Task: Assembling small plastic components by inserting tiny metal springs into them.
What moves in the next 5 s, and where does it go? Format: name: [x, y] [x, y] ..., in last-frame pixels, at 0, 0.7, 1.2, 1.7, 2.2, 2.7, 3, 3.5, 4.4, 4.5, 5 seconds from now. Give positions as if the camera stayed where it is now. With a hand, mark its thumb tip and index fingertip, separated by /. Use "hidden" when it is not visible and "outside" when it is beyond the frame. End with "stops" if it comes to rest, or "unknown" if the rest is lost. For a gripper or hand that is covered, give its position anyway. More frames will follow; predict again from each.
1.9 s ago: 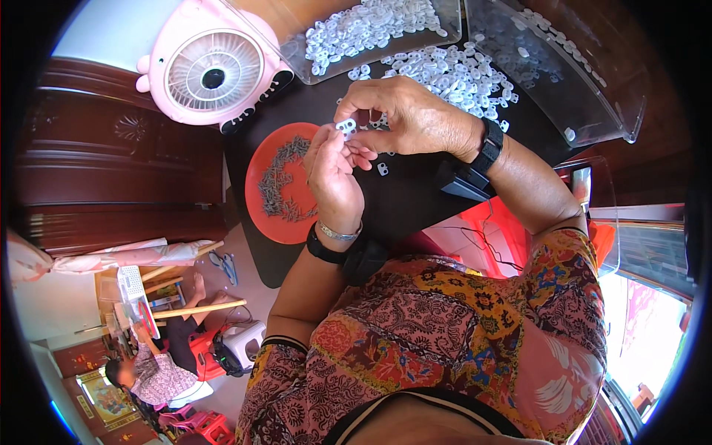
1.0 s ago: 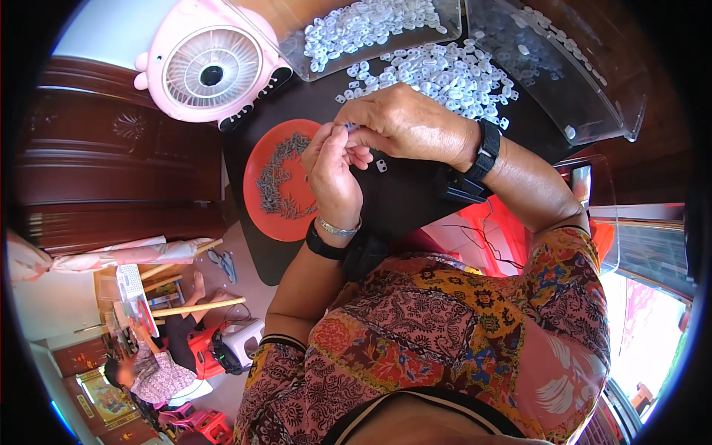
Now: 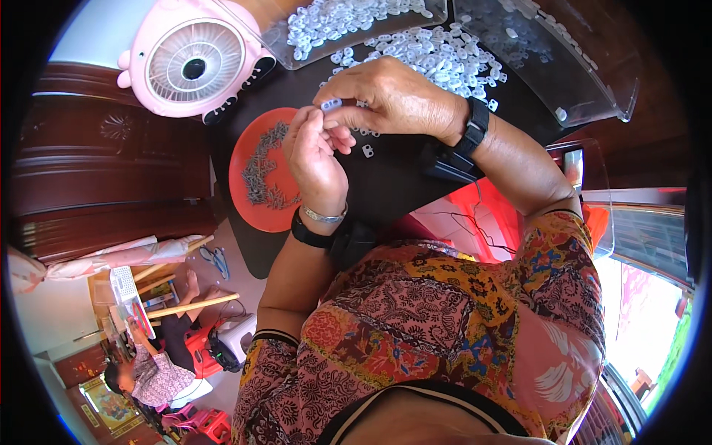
white plastic cap piece: [330, 105] [337, 95] [379, 165] stops
white two-hole plastic piece: hidden [305, 82] [305, 82] [305, 82] [305, 82] [313, 79] [320, 84] [336, 96] [369, 186] [374, 201] [369, 182]
left hand: [310, 112]/[330, 114] [315, 162]/[336, 162] [346, 197]/[357, 202] [394, 180]/[394, 178] [380, 177]/[381, 176] [385, 180]/[385, 180] [384, 176]/[385, 175] [381, 178]/[385, 177] [357, 192]/[383, 198] [362, 195]/[382, 200] [362, 183]/[372, 192]
right hand: [336, 122]/[326, 100] [341, 107]/[335, 90] [379, 110]/[371, 101] [396, 98]/[392, 87] [315, 84]/[301, 79] [321, 77]/[319, 75] [341, 70]/[333, 69] [342, 91]/[332, 91] [384, 195]/[374, 200] [383, 199]/[374, 201] [396, 141]/[393, 131]

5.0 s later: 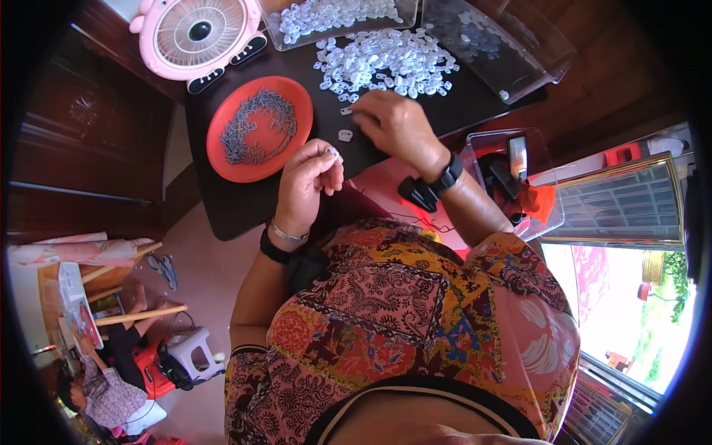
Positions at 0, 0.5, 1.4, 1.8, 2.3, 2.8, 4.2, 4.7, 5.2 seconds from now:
right hand: [360, 120]/[358, 111] [345, 109]/[345, 103] [352, 108]/[349, 101] [356, 104]/[356, 100] [354, 103]/[355, 98] [353, 104]/[353, 100] [349, 113]/[350, 107] stops

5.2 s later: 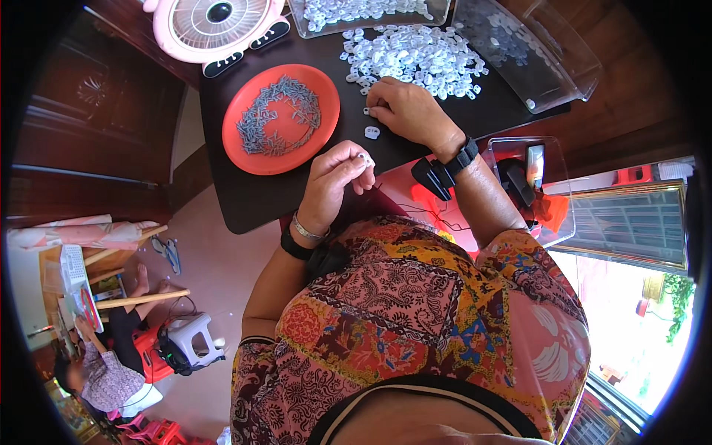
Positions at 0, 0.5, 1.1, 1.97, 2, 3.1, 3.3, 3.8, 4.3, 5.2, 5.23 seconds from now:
white two-hole plastic piece: [365, 158] [348, 160] [305, 168] [312, 167] [313, 167] [313, 166] [313, 168] [313, 177] [323, 182] stops
left hand: [359, 157]/[368, 167] [341, 161]/[350, 171] [301, 171]/[310, 176] [308, 170]/[317, 175] [308, 170]/[317, 175] [308, 169]/[317, 174] [309, 171]/[318, 176] [310, 182]/[319, 187] [321, 185]/[326, 194] stops
right hand: [374, 109]/[377, 103] [375, 108]/[375, 101] [287, 132]/[280, 126] [292, 123]/[294, 117] [291, 123]/[293, 117] [293, 125]/[296, 118] [296, 128]/[302, 121] [333, 167]/[335, 168] [332, 175]/[331, 176] [332, 180]/[336, 179] [332, 181]/[335, 180]

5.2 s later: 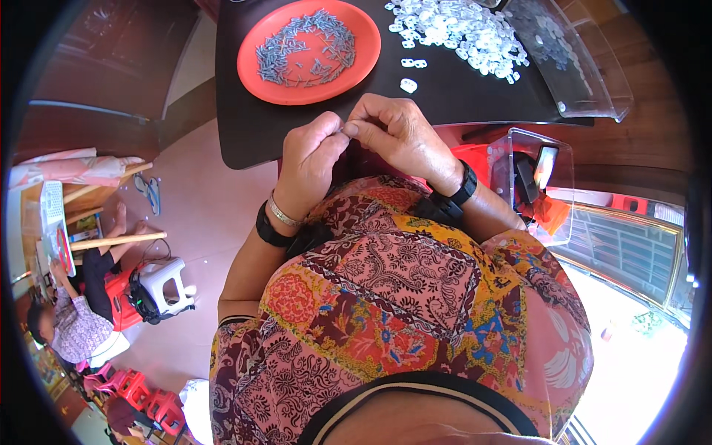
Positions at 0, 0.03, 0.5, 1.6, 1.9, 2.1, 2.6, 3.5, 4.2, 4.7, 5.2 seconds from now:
white plastic cap piece: [408, 85] [408, 85] [413, 82] [401, 90] [387, 102] [374, 111] [358, 129] [458, 52] hidden hidden hidden
white two-hole plastic piece: [340, 130] [341, 130] [341, 129] [343, 127] [341, 129] [347, 133] [349, 144] [339, 131] [341, 125] [346, 126] [346, 126]
left hand: [341, 136]/[338, 145] [341, 136]/[339, 145] [340, 129]/[339, 141] [340, 130]/[339, 142] [337, 131]/[339, 143] [345, 133]/[349, 141] [348, 143]/[353, 152] [336, 132]/[341, 142] [336, 125]/[341, 134] [342, 125]/[349, 136] [342, 126]/[349, 135]
right hand: [351, 128]/[355, 128] [350, 129]/[354, 129] [409, 89]/[413, 79] [405, 90]/[402, 79] [394, 99]/[387, 90] [384, 106]/[376, 96] [372, 129]/[362, 119] [463, 58]/[456, 45] [461, 44]/[459, 36] [418, 62]/[417, 56] [439, 30]/[440, 26]

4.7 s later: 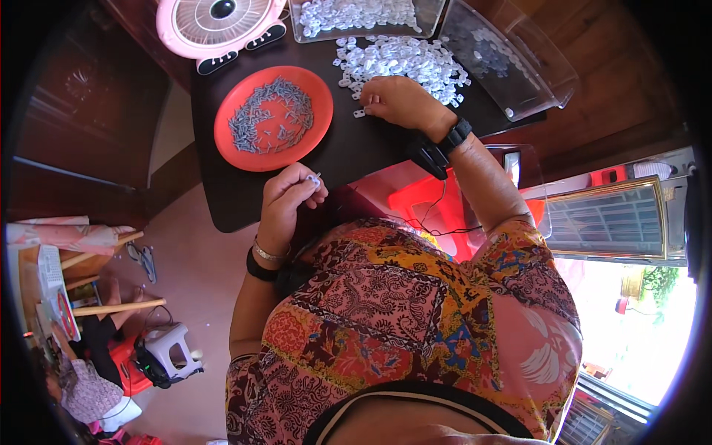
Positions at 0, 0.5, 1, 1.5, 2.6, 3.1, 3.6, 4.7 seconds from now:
right hand: [369, 108]/[367, 102] [383, 73]/[384, 69] [388, 73]/[387, 73] [387, 72]/[387, 69] [392, 69]/[395, 69] [393, 71]/[394, 69] unknown

